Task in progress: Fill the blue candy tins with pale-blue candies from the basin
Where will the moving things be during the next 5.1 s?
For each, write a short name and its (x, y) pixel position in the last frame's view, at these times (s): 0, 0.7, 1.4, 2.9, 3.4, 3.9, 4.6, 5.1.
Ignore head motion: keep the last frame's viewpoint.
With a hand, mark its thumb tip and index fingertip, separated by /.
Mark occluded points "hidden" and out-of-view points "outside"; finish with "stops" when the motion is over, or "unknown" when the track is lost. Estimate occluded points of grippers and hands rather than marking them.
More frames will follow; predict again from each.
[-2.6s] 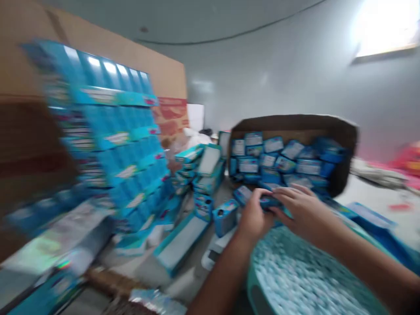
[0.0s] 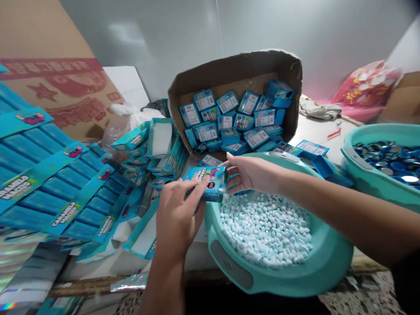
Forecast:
blue candy tin: (205, 183) (199, 183) (184, 191) (200, 188) (190, 187) (194, 190) stops
left hand: (201, 197)/(207, 180) (196, 195)/(200, 178) (182, 198)/(172, 187) (193, 204)/(206, 194) (191, 197)/(184, 190) (195, 197)/(184, 185) (191, 197)/(184, 183) (196, 200)/(193, 190)
right hand: (224, 155)/(220, 171) (216, 172)/(219, 182) unknown

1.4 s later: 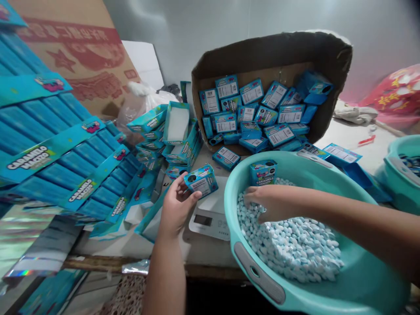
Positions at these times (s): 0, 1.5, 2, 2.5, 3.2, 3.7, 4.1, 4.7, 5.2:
blue candy tin: (201, 181) (225, 182) (209, 179) (212, 182) (212, 183) (213, 181) (237, 170) (209, 178) (206, 181)
left hand: (200, 189)/(188, 175) (214, 197)/(232, 189) (210, 189)/(203, 181) (214, 190)/(201, 175) (209, 189)/(200, 173) (213, 192)/(210, 182) (220, 185)/(248, 183) (209, 186)/(207, 175) (189, 179)/(195, 170)

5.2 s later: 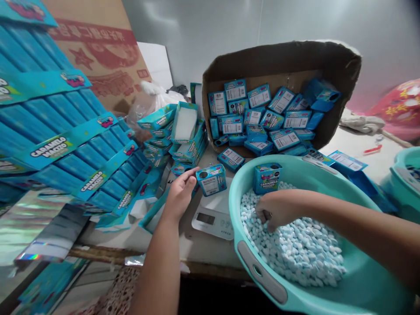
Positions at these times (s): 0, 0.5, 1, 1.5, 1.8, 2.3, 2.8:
blue candy tin: (212, 180) (212, 180) (212, 180) (212, 180) (210, 180) (157, 181) (180, 177)
left hand: (196, 176)/(200, 169) (184, 172)/(201, 170) (182, 173)/(197, 169) (190, 175)/(195, 165) (212, 185)/(206, 169) (167, 173)/(155, 184) (192, 179)/(174, 178)
right hand: (274, 234)/(266, 225) (271, 222)/(265, 217) (268, 221)/(262, 216) (269, 222)/(262, 219) stops

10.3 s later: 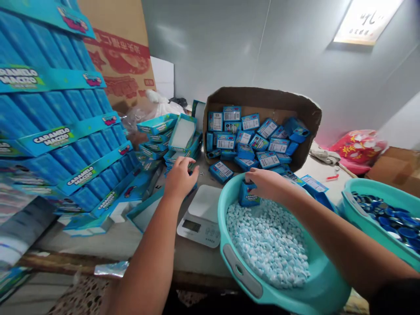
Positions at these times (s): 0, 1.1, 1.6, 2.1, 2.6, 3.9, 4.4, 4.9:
blue candy tin: (249, 193) (241, 181) (205, 172) (210, 185) (210, 185) (225, 172) (221, 173) (207, 189)
left hand: (197, 167)/(195, 164) (234, 190)/(223, 157) (213, 173)/(204, 161) (208, 164)/(206, 163) (193, 156)/(195, 159) (227, 192)/(242, 191) (223, 180)/(222, 163) (208, 177)/(206, 163)
right hand: (253, 192)/(249, 185) (246, 179)/(241, 171) (248, 197)/(245, 197) (247, 234)/(235, 206) (253, 243)/(242, 224) (238, 174)/(231, 180) (236, 175)/(237, 193) (244, 239)/(235, 215)

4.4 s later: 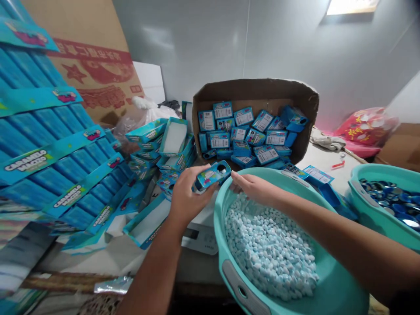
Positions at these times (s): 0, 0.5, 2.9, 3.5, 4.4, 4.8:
blue candy tin: (212, 177) (200, 195) (200, 193) (198, 193) (201, 191) (184, 186)
left hand: (215, 184)/(210, 166) (198, 183)/(195, 167) (196, 194)/(204, 178) (195, 179)/(194, 176) (205, 196)/(202, 178) (187, 191)/(187, 176)
right hand: (229, 177)/(232, 195) (243, 244)/(233, 218) unknown

